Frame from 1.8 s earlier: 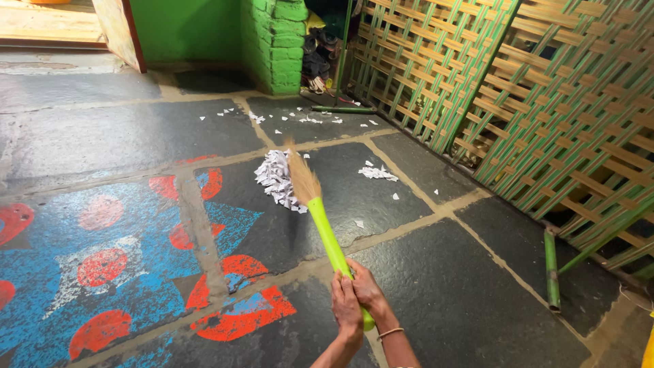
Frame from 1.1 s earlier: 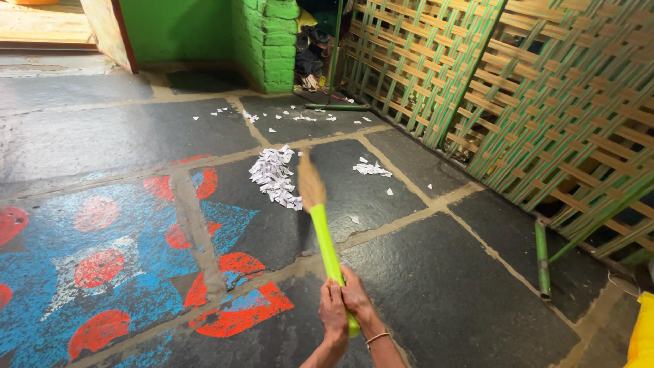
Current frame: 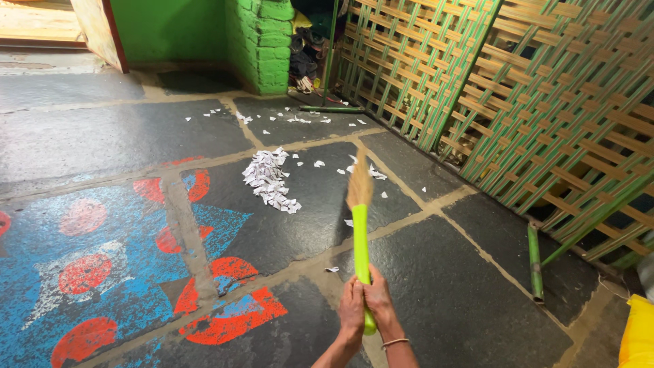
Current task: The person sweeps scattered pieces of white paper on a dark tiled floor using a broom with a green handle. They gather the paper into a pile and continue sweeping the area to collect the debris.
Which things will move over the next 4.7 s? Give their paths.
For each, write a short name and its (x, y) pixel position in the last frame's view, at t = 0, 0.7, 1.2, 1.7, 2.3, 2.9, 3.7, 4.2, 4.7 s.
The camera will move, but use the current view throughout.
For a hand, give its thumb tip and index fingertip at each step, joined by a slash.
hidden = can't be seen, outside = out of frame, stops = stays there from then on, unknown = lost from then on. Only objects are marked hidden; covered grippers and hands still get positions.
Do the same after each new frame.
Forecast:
grass broom with green handle: (361, 227) (349, 226) (316, 223) (377, 246) (362, 229) (330, 227) (352, 228) (397, 230) (350, 212)
left hand: (356, 284)/(358, 278) (355, 287)/(352, 279) (344, 292)/(335, 284) (362, 290)/(362, 284) (360, 287)/(358, 279) (355, 295)/(346, 286) (372, 295)/(361, 281) (384, 283)/(384, 277) (374, 285)/(370, 279)
right hand: (358, 281)/(358, 275) (353, 282)/(353, 269) (339, 288)/(338, 267) (367, 285)/(368, 282) (361, 283)/(361, 277) (347, 291)/(348, 271) (364, 284)/(363, 273) (383, 269)/(390, 262) (365, 271)/(363, 253)

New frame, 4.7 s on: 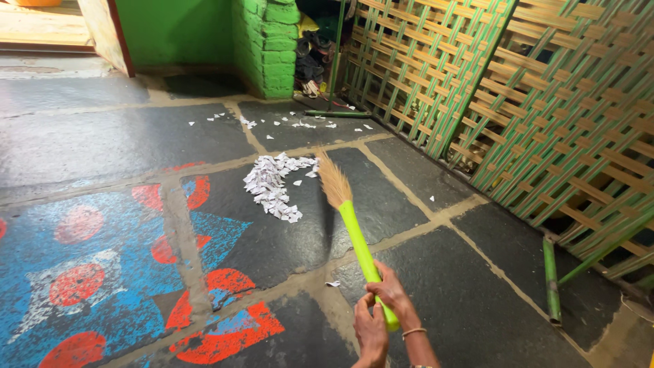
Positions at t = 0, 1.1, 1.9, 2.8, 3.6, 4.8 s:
grass broom with green handle: (353, 224) (370, 248) (350, 241) (375, 238) (365, 240) (342, 229)
left hand: (377, 303)/(373, 295) (346, 316)/(348, 315) (326, 336)/(327, 333) (368, 328)/(364, 319) (381, 325)/(370, 311) (358, 321)/(350, 313)
right hand: (367, 287)/(366, 267) (349, 302)/(358, 296) (329, 320)/(342, 305) (365, 309)/(372, 297) (366, 303)/(375, 278) (346, 302)/(353, 284)

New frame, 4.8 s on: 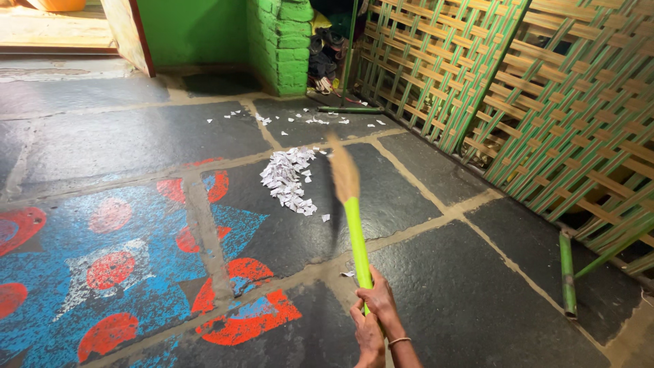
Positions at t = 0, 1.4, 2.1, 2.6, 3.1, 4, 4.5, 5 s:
grass broom with green handle: (355, 221) (331, 223) (304, 235) (316, 220) (317, 233) (301, 221) (294, 208) (290, 216)
pile of white paper scraps: (286, 178) (284, 178) (298, 172) (335, 180) stops
left hand: (370, 309)/(362, 302) (350, 315)/(338, 302) (346, 318)/(331, 305) (347, 312)/(326, 298) (345, 314)/(328, 300) (332, 287)/(314, 273) (321, 283)/(305, 270) (319, 269)/(296, 258)
right hand: (359, 290)/(365, 274) (337, 294)/(339, 274) (324, 301)/(326, 281) (330, 292)/(334, 270) (330, 297)/(331, 279) (319, 270)/(316, 258) (309, 266)/(306, 253) (306, 258)/(299, 255)

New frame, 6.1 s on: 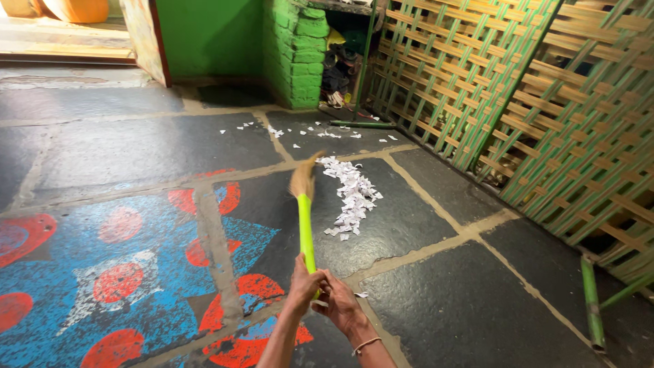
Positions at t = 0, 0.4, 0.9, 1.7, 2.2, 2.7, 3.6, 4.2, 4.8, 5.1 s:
grass broom with green handle: (306, 218) (345, 224) (326, 236) (310, 242) (340, 265) (320, 270) (346, 283) (340, 259) (358, 254) (375, 249)
pile of white paper scraps: (354, 193) (368, 193) (368, 201) (368, 201) (372, 205) (385, 210) (385, 210) (385, 210) (389, 208) (395, 208)
left hand: (324, 273)/(307, 254) (356, 306)/(339, 274) (353, 322)/(326, 295) (365, 339)/(330, 322) (378, 347)/(352, 331) (372, 357)/(348, 346) (387, 362)/(369, 349) (380, 355)/(360, 340) (383, 349)/(361, 327) (390, 344)/(372, 324)
right hand: (328, 269)/(315, 274) (348, 279)/(334, 283) (334, 295)/(330, 294) (336, 307)/(328, 301) (352, 321)/(349, 315) (344, 325)/(340, 324) (360, 342)/(362, 327) (353, 320)/(353, 310) (364, 307)/(362, 300) (373, 306)/(373, 306)

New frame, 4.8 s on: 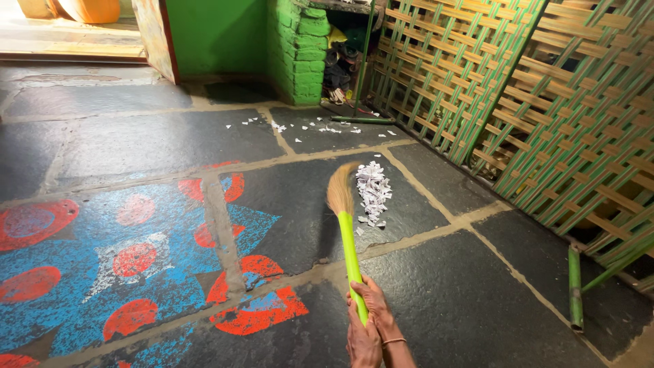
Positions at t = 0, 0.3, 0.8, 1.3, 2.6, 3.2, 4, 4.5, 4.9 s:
grass broom with green handle: (348, 235) (364, 231) (343, 240) (336, 242) (323, 234) (331, 236) (324, 231) (291, 251) (315, 231)
pile of white paper scraps: (373, 190) (379, 191) (363, 182) (352, 182) (349, 182) (348, 183) (349, 184) (341, 184) (342, 183)
left hand: (370, 318)/(351, 300) (376, 314)/(361, 297) (372, 315)/(351, 303) (368, 317)/(348, 307) (356, 320)/(340, 309) (358, 318)/(342, 307) (349, 316)/(333, 303) (339, 331)/(318, 323) (343, 315)/(327, 303)
right hand: (353, 282)/(352, 277) (362, 281)/(362, 282) (350, 290)/(349, 284) (344, 293)/(345, 282) (333, 291)/(337, 276) (339, 290)/(342, 278) (330, 286)/(336, 273) (311, 303)/(315, 289) (323, 285)/(327, 273)

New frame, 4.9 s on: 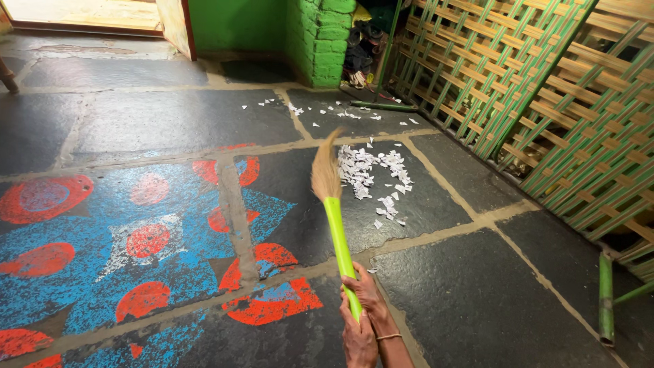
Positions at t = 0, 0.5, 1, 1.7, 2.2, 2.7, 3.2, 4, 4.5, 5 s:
grass broom with green handle: (336, 221) (346, 217) (319, 211) (344, 206) (358, 222) (334, 220) (371, 224) (368, 228) (365, 228) (394, 212)
pile of white paper scraps: (368, 172) (375, 173) (384, 172) (384, 172) (389, 172) (393, 177) (401, 176) (396, 180) stops
left hand: (362, 310)/(345, 296) (360, 276)/(348, 266) (351, 275)/(335, 266) (360, 276)/(345, 263) (371, 296)/(356, 280) (366, 304)/(349, 292) (374, 305)/(362, 287) (379, 303)/(366, 289) (383, 307)/(370, 292) (405, 313)/(392, 296)
right hand: (342, 277)/(346, 264) (344, 255)/(346, 250) (331, 255)/(335, 241) (343, 256)/(351, 244) (355, 272)/(360, 258) (345, 279)/(350, 261) (363, 275)/(369, 263) (363, 280)/(368, 266) (366, 286)/(369, 272) (391, 270)/(391, 267)

